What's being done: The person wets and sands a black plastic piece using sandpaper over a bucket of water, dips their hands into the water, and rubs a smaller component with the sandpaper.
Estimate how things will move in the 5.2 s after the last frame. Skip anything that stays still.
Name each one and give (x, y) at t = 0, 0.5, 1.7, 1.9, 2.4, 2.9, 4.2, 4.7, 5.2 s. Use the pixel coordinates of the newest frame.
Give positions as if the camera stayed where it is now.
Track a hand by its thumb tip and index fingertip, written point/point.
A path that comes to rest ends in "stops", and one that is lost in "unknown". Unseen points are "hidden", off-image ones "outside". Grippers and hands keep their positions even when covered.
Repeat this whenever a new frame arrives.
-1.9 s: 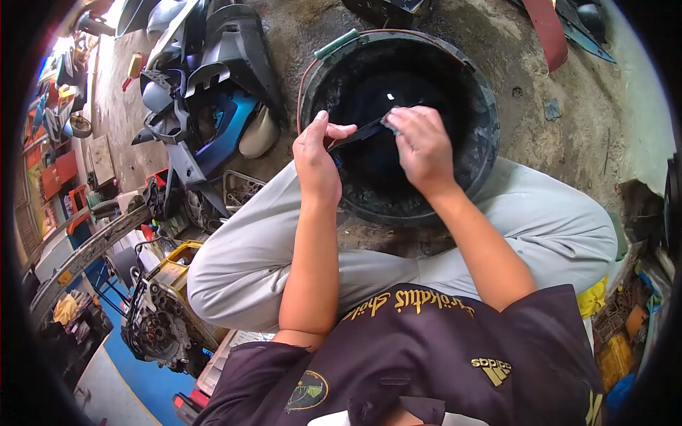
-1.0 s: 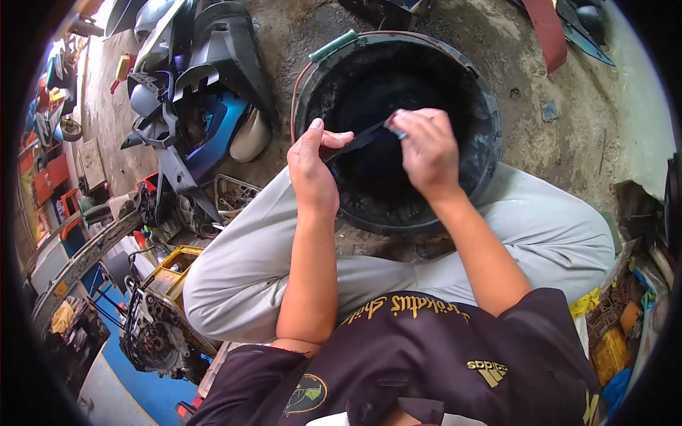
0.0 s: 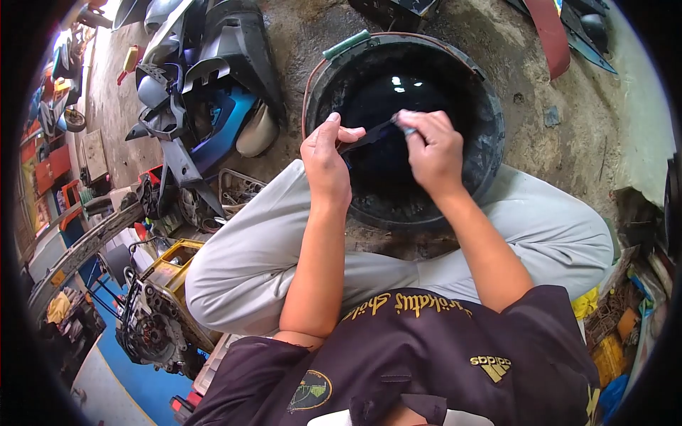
small folded reddish sandpaper: (403, 124) (404, 124) (401, 127) (398, 130) (400, 126) (399, 124) (381, 138) stops
left hand: (330, 114)/(353, 135) (332, 113)/(354, 132) (326, 113)/(350, 131) (327, 114)/(352, 132) (323, 113)/(350, 132) (322, 113)/(351, 133) (317, 112)/(346, 135) (323, 116)/(350, 137) (336, 116)/(352, 130)
right hand: (410, 128)/(401, 117) (413, 126)/(402, 116) (407, 134)/(401, 122) (404, 135)/(397, 121) (410, 131)/(402, 122) (408, 130)/(401, 121) (394, 144)/(381, 135) stops

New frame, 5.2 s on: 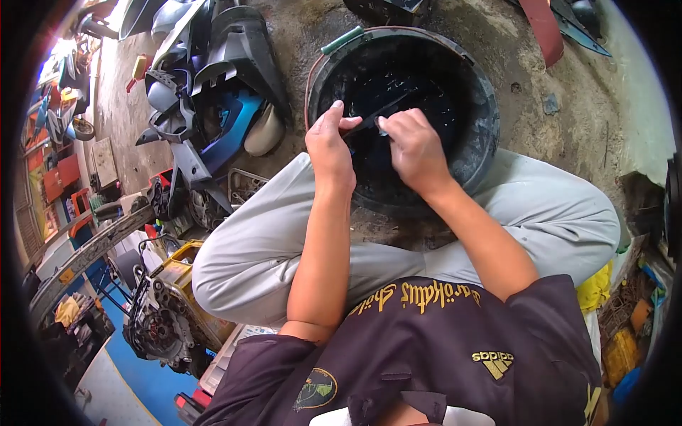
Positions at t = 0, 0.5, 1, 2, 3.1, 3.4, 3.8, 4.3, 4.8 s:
small folded reddish sandpaper: (382, 127) (387, 119) (380, 125) (381, 121) (375, 129) (383, 121) (385, 120) (371, 130) (410, 101)
left hand: (335, 104)/(351, 118) (333, 105)/(354, 121) (329, 105)/(349, 121) (328, 104)/(349, 120) (324, 106)/(348, 123) (324, 105)/(349, 122) (323, 106)/(349, 123) (320, 107)/(348, 123) (318, 105)/(348, 121)
right hand: (392, 133)/(381, 124) (399, 124)/(390, 113) (381, 133)/(374, 121) (390, 126)/(381, 117) (387, 132)/(375, 124) (394, 126)/(383, 115) (396, 124)/(385, 115) (387, 133)/(373, 123) (417, 109)/(410, 96)

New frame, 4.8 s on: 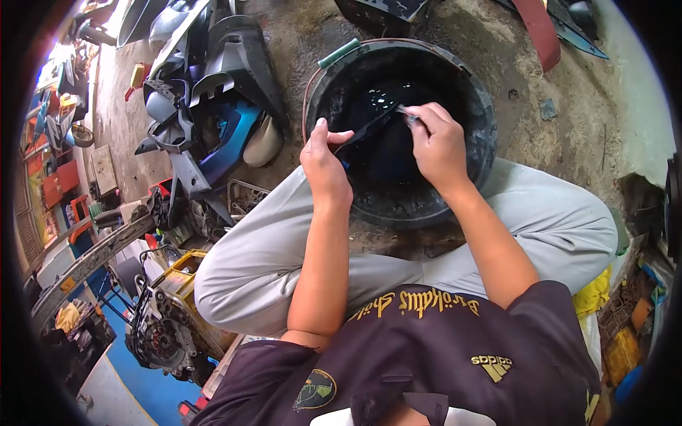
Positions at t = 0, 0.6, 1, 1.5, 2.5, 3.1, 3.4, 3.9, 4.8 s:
small folded reddish sandpaper: (407, 115) (372, 142) (368, 144) (379, 134) (388, 125) (385, 129) (387, 125) (374, 136) (401, 148)
right hand: (414, 122)/(407, 110) (382, 145)/(370, 138) (380, 149)/(366, 141) (391, 138)/(380, 130) (399, 131)/(389, 122) (388, 142)/(378, 134) (396, 130)/(386, 120) (388, 140)/(376, 130) (409, 152)/(401, 149)

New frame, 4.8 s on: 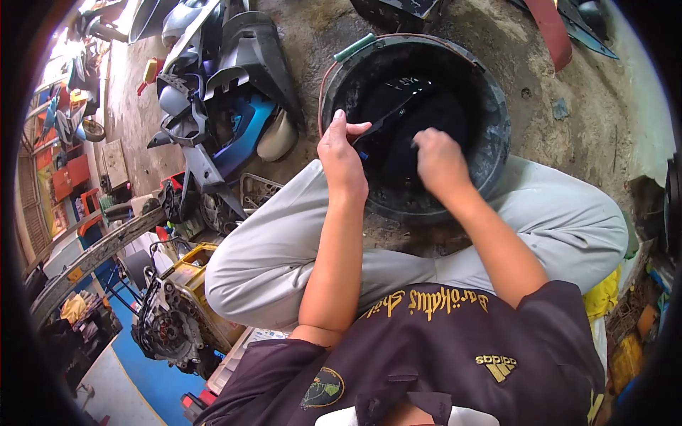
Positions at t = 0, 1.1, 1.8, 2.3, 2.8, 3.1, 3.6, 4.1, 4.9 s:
black plastic panel piece: (387, 124) (364, 122) stops
small folded reddish sandpaper: (416, 143) hidden hidden (442, 114) (416, 106) (441, 109) (431, 117) (549, 116) (374, 74)
left hand: (333, 113)/(362, 126) (394, 159)/(396, 155) (392, 164)/(384, 162) (397, 140)/(397, 146) (403, 137)/(398, 141) (398, 142)/(397, 142) (381, 145)/(382, 146) (366, 158)/(358, 122) (337, 102)/(323, 73)
right hand: (424, 147)/(416, 144) (438, 124)/(438, 120) (439, 114)/(438, 114) (437, 110)/(430, 113) (411, 97)/(403, 99) (435, 108)/(429, 106) (425, 119)/(419, 110) (534, 139)/(517, 109) (366, 80)/(368, 77)

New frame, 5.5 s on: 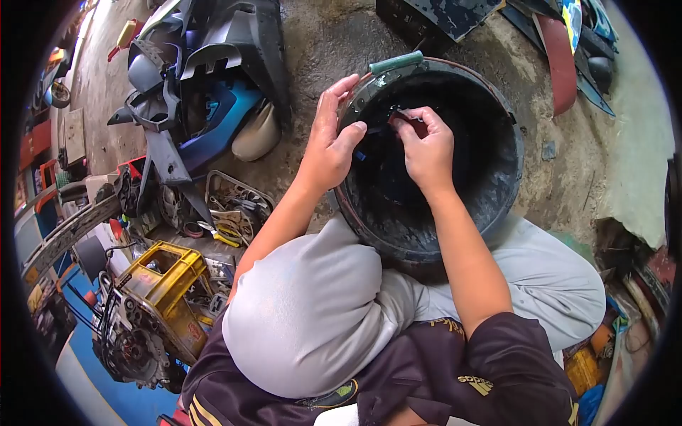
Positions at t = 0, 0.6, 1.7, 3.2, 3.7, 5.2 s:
black plastic panel piece: (382, 145) (379, 144) (376, 143) (369, 155) (368, 156) (375, 150)
small folded reddish sandpaper: (408, 122) (409, 120) (396, 115) (383, 134) (385, 138) (394, 146)
right hand: (397, 119)/(399, 116) (398, 122)/(400, 113) (389, 119)/(387, 113) (369, 130)/(367, 130) (368, 132)/(367, 133) (391, 144)/(389, 139)

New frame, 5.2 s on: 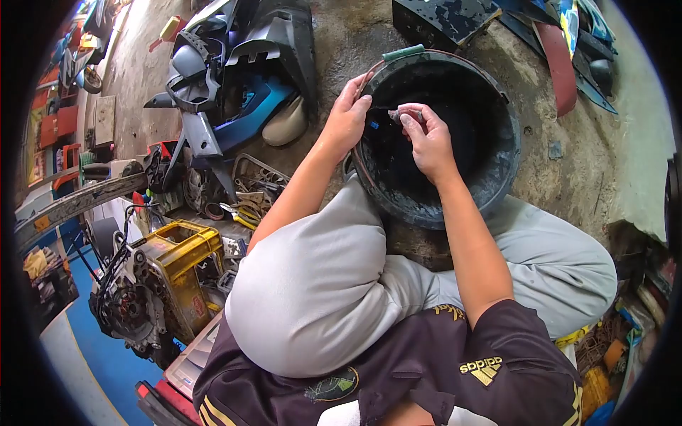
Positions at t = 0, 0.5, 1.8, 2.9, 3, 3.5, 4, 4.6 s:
small folded reddish sandpaper: (403, 116) (394, 112) (392, 109) (396, 104) (392, 101) (390, 105) stops
right hand: (400, 114)/(398, 111) (384, 109)/(383, 110) (383, 111)/(386, 117) (385, 105)/(389, 110) (383, 106)/(388, 110) (378, 107)/(384, 112) (381, 112)/(383, 115) (385, 110)/(387, 108)

